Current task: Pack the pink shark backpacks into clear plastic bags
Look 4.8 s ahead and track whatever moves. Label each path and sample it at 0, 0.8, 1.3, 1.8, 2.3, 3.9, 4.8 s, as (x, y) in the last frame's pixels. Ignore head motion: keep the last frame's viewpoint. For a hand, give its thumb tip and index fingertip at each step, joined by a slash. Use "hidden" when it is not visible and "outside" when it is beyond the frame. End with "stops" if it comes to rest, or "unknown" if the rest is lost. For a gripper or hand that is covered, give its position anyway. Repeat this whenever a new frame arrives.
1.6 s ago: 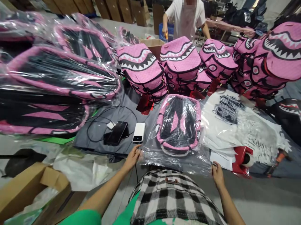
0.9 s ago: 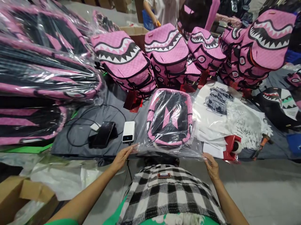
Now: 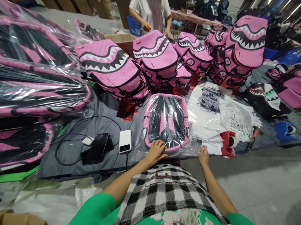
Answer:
piece of clear tape: hidden hidden hidden hidden (234, 152) (172, 143) hidden
left hand: (168, 155)/(165, 150) (165, 146)/(162, 151) (164, 147)/(162, 150) (166, 146)/(162, 148) (168, 148)/(162, 150) (165, 144)/(164, 145) (152, 144)/(150, 147)
right hand: (202, 146)/(200, 146) (201, 145)/(199, 149) (201, 145)/(199, 147) (202, 145)/(200, 147) (236, 151)/(234, 155) (180, 142)/(178, 140) (234, 148)/(234, 148)

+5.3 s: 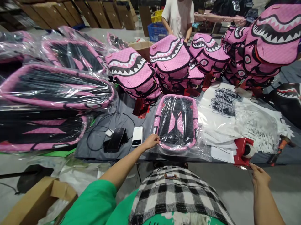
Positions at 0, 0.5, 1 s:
piece of clear tape: (246, 164) (203, 151) (162, 139)

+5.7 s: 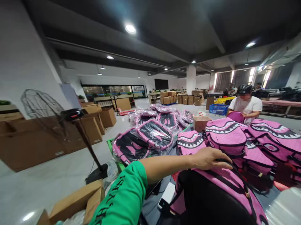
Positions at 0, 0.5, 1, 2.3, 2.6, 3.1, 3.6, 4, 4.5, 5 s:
pink shark backpack: (216, 191) (203, 185) stops
translucent white wrapping sheet: hidden outside outside (214, 176) (213, 172) (202, 171) (201, 175) (206, 188) (205, 193) (204, 199)

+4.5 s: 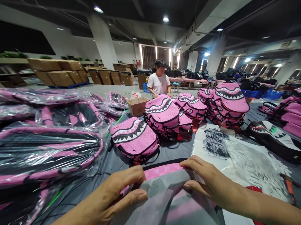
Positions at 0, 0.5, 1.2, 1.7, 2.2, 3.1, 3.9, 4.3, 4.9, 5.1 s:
translucent white wrapping sheet: (167, 200) (169, 213) (172, 173) (171, 180) (176, 198) outside outside (170, 223) (170, 202) (171, 188)
left hand: (150, 190)/(139, 200) (146, 219)/(135, 216) (149, 172)/(152, 175) (153, 199)/(154, 196) (139, 210)/(151, 216) outside/(159, 213) (157, 214)/(158, 200) (159, 210)/(153, 213) (142, 218)/(157, 212) (137, 215)/(151, 215)
right hand: (184, 184)/(178, 171) (185, 197)/(181, 189) (182, 181)/(188, 170) (196, 175)/(190, 173) (207, 194)/(193, 192) (181, 219)/(187, 212) (198, 213)/(195, 200) (200, 203)/(198, 199) (191, 201)/(202, 208) (200, 189)/(200, 195)

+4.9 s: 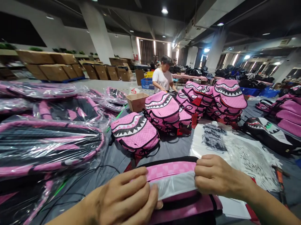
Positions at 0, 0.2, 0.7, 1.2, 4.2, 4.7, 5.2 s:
pink shark backpack: (176, 197) (176, 197) (176, 197) (176, 197) hidden (176, 182) (170, 191)
translucent white wrapping sheet: (174, 184) (175, 174) (192, 172) (184, 167) hidden (173, 152) (174, 156)
piece of clear tape: hidden hidden hidden hidden outside (216, 155) (181, 141)
left hand: (150, 197)/(163, 193) (145, 196)/(157, 196) (203, 178)/(181, 177) (175, 176)/(174, 173) unknown
right hand: (193, 182)/(203, 188) (201, 173)/(201, 179) (203, 178)/(199, 181) (185, 176)/(180, 161) (269, 217)/outside (224, 154)/(220, 160) (182, 138)/(183, 142)

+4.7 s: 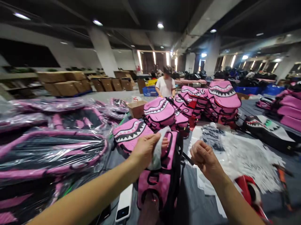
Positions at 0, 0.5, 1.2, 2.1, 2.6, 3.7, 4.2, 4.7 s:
pink shark backpack: (159, 175) (153, 182) (153, 187) (153, 187) (153, 181) (153, 160) stops
translucent white wrapping sheet: (159, 149) (156, 153) (157, 151) (153, 149) (151, 139) (147, 141) stops
translucent white wrapping sheet: hidden hidden hidden hidden hidden (227, 198) (230, 205) (230, 203)
piece of clear tape: (192, 148) (161, 138) (163, 139) hidden hidden hidden hidden hidden
left hand: (159, 132)/(161, 135) (156, 131)/(164, 138) (164, 136)/(163, 138) (162, 132)/(160, 139) (156, 138)/(153, 129) unknown
right hand: (196, 146)/(198, 153) (160, 135)/(165, 140) (153, 144)/(163, 143) (157, 138)/(166, 148) (164, 171)/(164, 159) (177, 207)/(170, 200) (221, 198)/(225, 204) (223, 195)/(223, 197)

